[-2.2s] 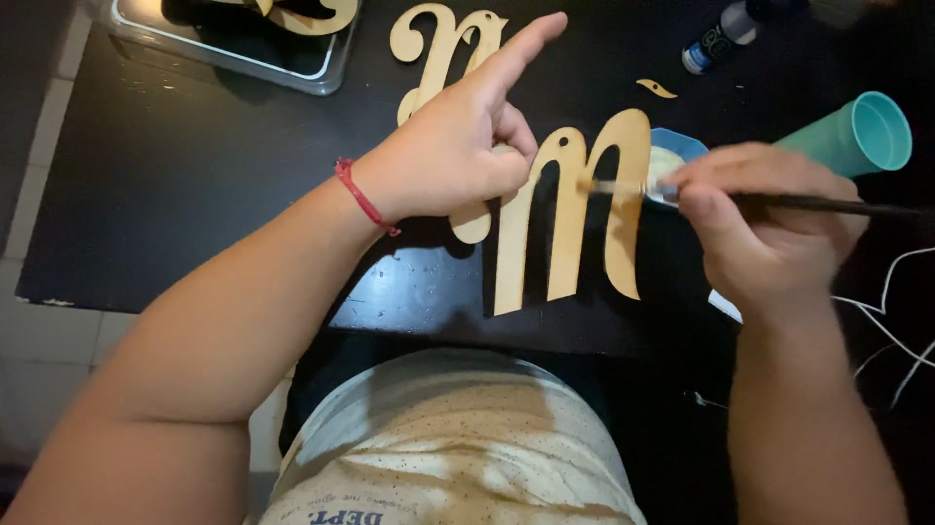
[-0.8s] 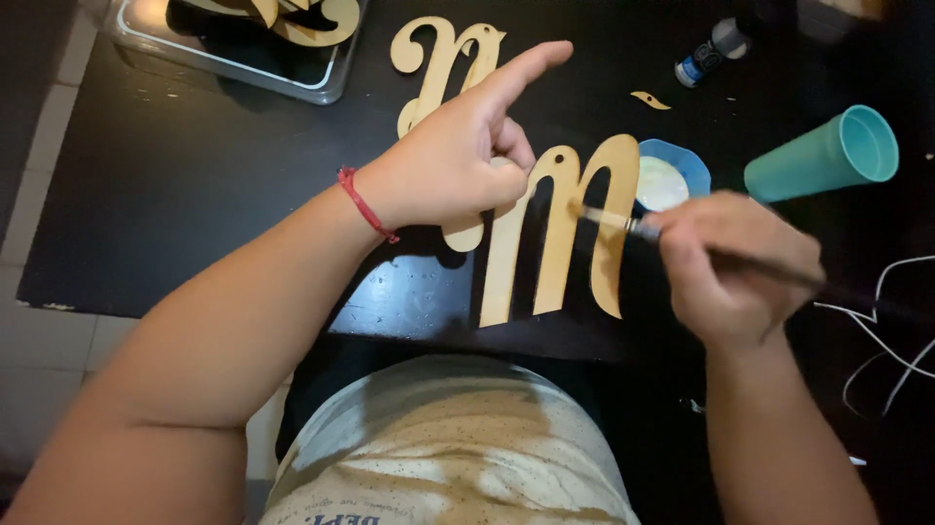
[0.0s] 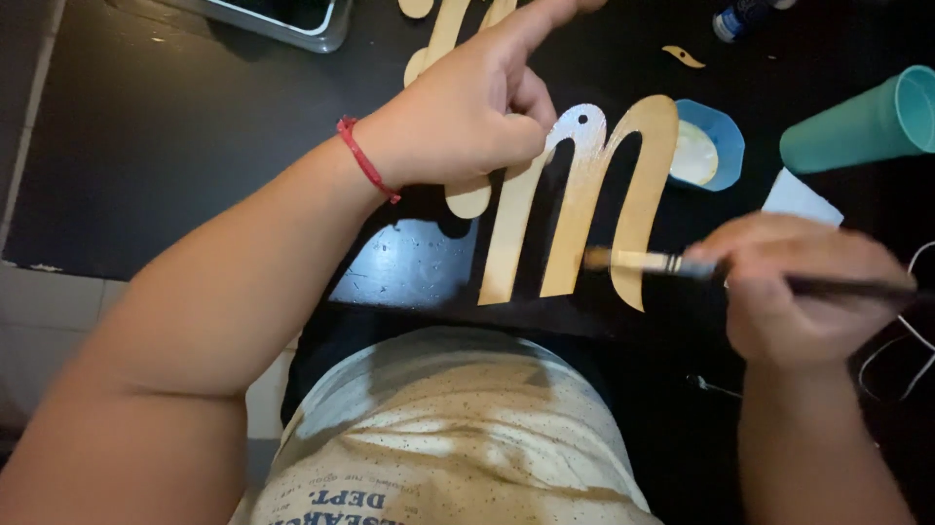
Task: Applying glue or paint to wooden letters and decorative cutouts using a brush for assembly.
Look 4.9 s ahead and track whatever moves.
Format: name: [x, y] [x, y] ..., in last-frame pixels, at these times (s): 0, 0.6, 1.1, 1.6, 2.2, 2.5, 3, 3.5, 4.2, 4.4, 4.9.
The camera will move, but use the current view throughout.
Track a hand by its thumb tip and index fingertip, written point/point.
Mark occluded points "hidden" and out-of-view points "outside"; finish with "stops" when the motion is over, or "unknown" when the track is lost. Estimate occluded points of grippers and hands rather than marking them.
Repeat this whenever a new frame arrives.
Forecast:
black-handled paintbrush: [760, 279] [750, 265] [736, 293] [708, 343] [825, 181] [813, 164] [770, 205] [827, 122] [694, 231] [667, 241] [676, 248]
wooden letter m cutout: [576, 201] [575, 205] [573, 200] [574, 196] [576, 232] [573, 231] [571, 228] [574, 210] [569, 208] [568, 208] [564, 215]
left hand: [518, 137]/[599, 4] [519, 134]/[598, 15] [513, 127]/[596, 14] [512, 126]/[599, 12] [525, 170]/[625, 25] [514, 169]/[624, 28] [523, 168]/[620, 24] [511, 148]/[593, 77] [545, 157]/[553, 154] [545, 153]/[549, 146] [542, 153]/[542, 143]
right hand: [730, 265]/[728, 266] [708, 253]/[717, 249] [695, 276]/[695, 275] [642, 321]/[646, 314] [782, 165]/[782, 171] [776, 141]/[762, 170] [740, 175]/[739, 199] [874, 110]/[847, 129] [623, 181]/[629, 186] [602, 197]/[606, 199] [613, 201]/[614, 205]

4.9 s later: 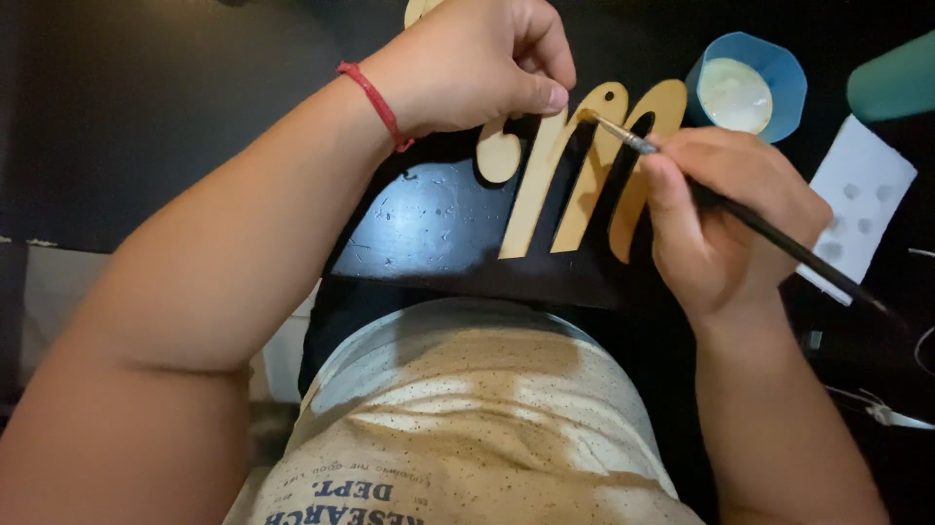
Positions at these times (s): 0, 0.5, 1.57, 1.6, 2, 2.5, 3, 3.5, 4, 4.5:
black-handled paintbrush: [728, 207] [676, 247] [659, 278] [655, 289] [664, 310] [663, 286] [651, 311] [645, 301] [662, 288] [653, 226]
left hand: [566, 98]/[567, 86] [558, 98]/[568, 93] [561, 97]/[567, 109] [560, 98]/[567, 109] stops
right hand: [651, 152]/[651, 157] [600, 221]/[604, 232] [584, 240]/[585, 255] [577, 254]/[582, 261] [577, 281]/[593, 274] [579, 255]/[588, 257] [561, 279]/[562, 284] [554, 270]/[559, 273] [587, 260]/[595, 270] [575, 186]/[590, 199]

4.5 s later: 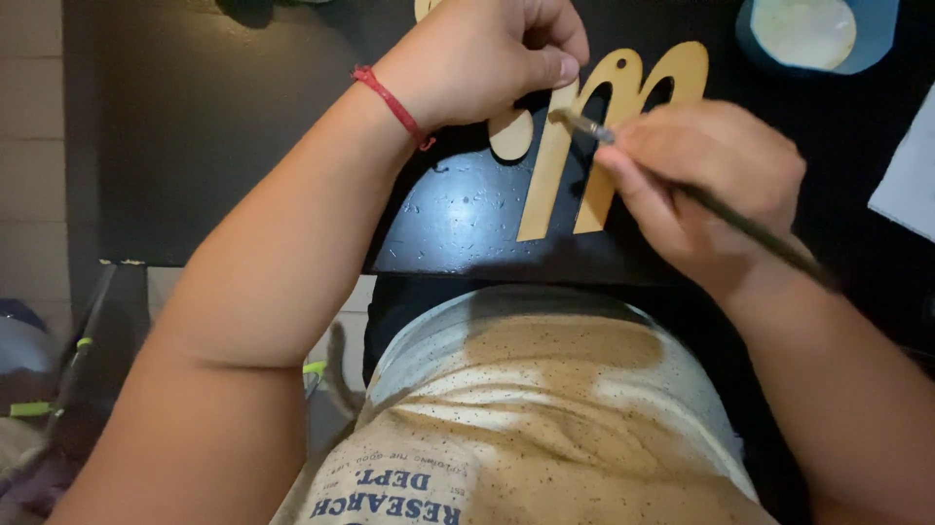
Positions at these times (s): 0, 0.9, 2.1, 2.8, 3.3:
black-handled paintbrush: [687, 190] [727, 135] [751, 69] [785, 180] [737, 161]
wooden letter m cutout: [606, 149] [609, 148] [622, 165] stops
left hand: [574, 64]/[579, 75] [576, 60]/[580, 70] [536, 85]/[598, 40] [539, 81]/[601, 38] [534, 81]/[603, 26]
right hand: [592, 155]/[612, 168] [626, 124]/[631, 122] [667, 63]/[667, 74] [655, 171]/[660, 168] [644, 137]/[656, 134]

